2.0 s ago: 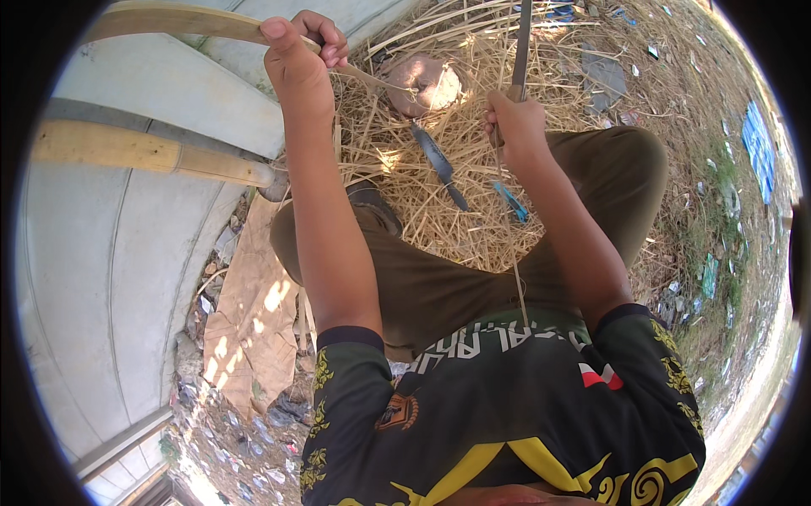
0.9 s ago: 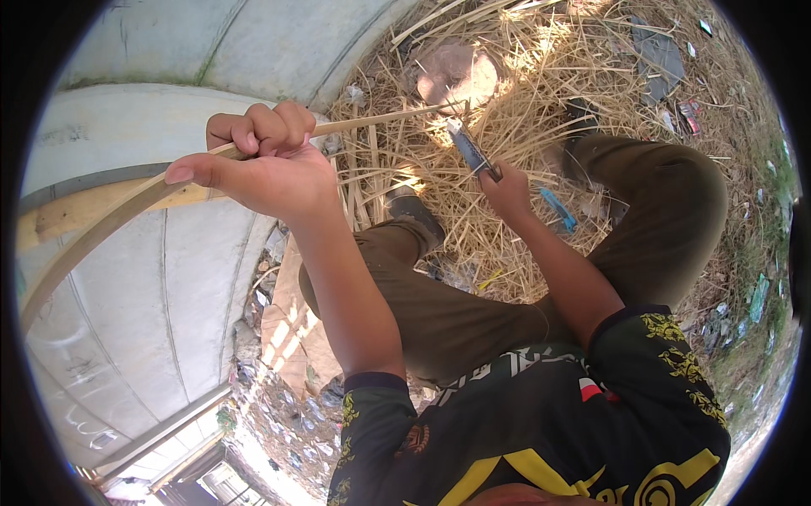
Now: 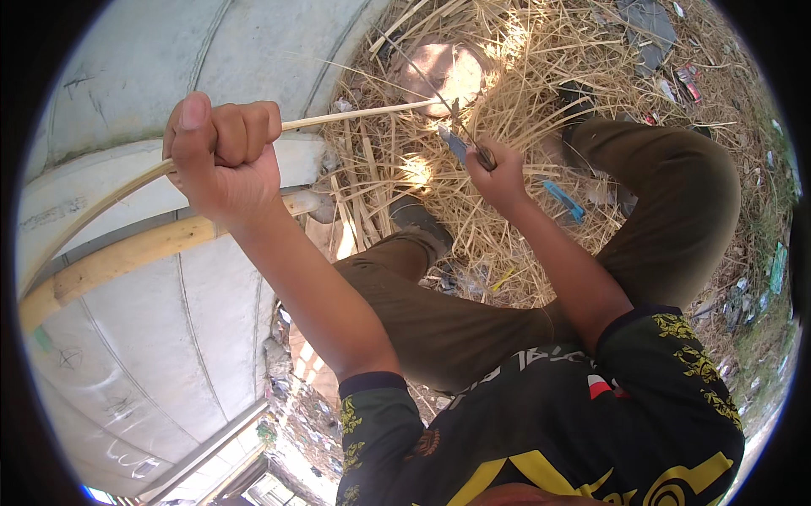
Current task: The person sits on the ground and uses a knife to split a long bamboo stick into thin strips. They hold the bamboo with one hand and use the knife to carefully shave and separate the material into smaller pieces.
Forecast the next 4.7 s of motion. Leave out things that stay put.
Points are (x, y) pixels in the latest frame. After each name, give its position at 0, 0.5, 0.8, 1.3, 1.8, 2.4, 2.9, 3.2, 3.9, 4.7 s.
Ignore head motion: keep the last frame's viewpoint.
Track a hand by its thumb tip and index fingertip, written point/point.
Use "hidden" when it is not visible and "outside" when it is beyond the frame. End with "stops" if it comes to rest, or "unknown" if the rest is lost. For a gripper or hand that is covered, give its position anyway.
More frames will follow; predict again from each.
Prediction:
long bamboo strip: (190, 157) (187, 155) (188, 189) (190, 216) (191, 155) (180, 165) (184, 155) (187, 133) (195, 162) (205, 102)
long machete knife: (444, 101) (438, 118) (414, 69) (454, 116) (433, 120) (431, 119) (429, 117) (446, 128) (435, 83) (470, 58)
left hand: (178, 116)/(200, 161) (176, 125)/(195, 163) (150, 207)/(205, 188) (154, 220)/(212, 215) (169, 111)/(188, 170) (175, 118)/(196, 174) (204, 94)/(211, 158) (220, 80)/(217, 146) (219, 93)/(221, 156) (232, 41)/(246, 116)
right hand: (462, 156)/(476, 168) (469, 172)/(477, 171) (464, 136)/(478, 142) (480, 160)/(492, 164) (469, 172)/(478, 177) (459, 160)/(471, 162) (457, 163)/(471, 166) (480, 160)/(490, 166) (466, 141)/(479, 149) (460, 129)/(465, 140)

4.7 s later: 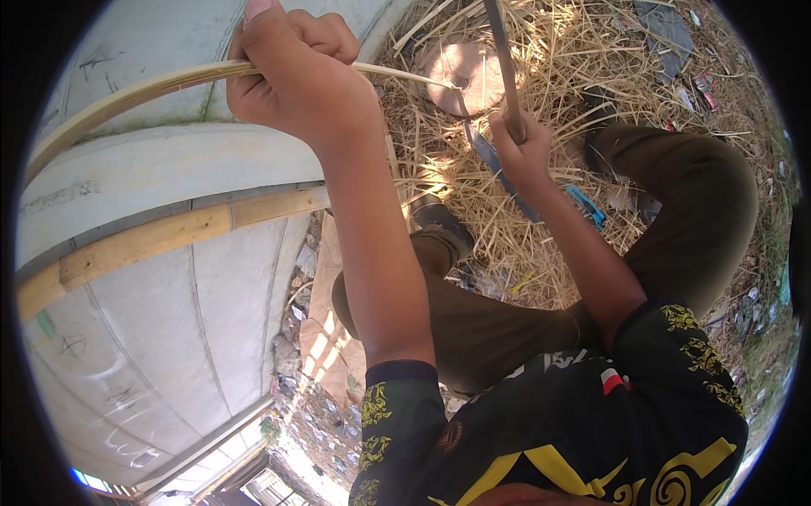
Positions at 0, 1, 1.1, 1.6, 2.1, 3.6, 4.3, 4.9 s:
long bamboo strip: (247, 67) (237, 100) (246, 105) (254, 97) (269, 111) (261, 93) (269, 75) (244, 97)
long machete knife: (503, 57) (465, 52) (466, 115) (466, 120) (464, 120) (472, 105) (505, 6) (492, 51)
left hand: (283, 6)/(291, 86) (262, 46)/(279, 107) (286, 40)/(297, 101) (283, 44)/(295, 98) (296, 57)/(297, 114) (281, 35)/(291, 100) (291, 11)/(303, 57) (238, 43)/(286, 102)
right hand: (491, 127)/(495, 139) (464, 120)/(474, 133) (489, 154)/(504, 165) (497, 160)/(511, 170) (499, 153)/(515, 159) (501, 158)/(511, 164) (491, 103)/(499, 116) (483, 124)/(492, 129)

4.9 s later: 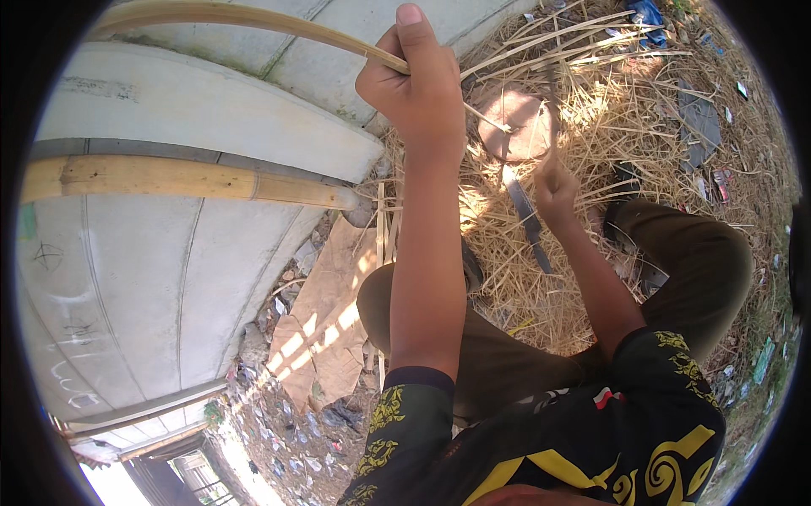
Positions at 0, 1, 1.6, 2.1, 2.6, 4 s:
long bamboo strip: (387, 59) (352, 60) (269, 202) (242, 269) (257, 216) (324, 71)
long machete knife: (555, 108) (487, 136) (435, 136) (409, 155) (549, 135) (524, 78)
left hand: (411, 8)/(420, 84) (377, 13)/(382, 83) (99, 203)/(161, 283) (87, 293)/(149, 357) (82, 254)/(153, 300) (286, 94)/(380, 39)
right hand: (529, 171)/(534, 177) (500, 199)/(508, 204) (488, 196)/(500, 197) (482, 201)/(485, 192) (541, 172)/(545, 185) (520, 154)/(528, 173)

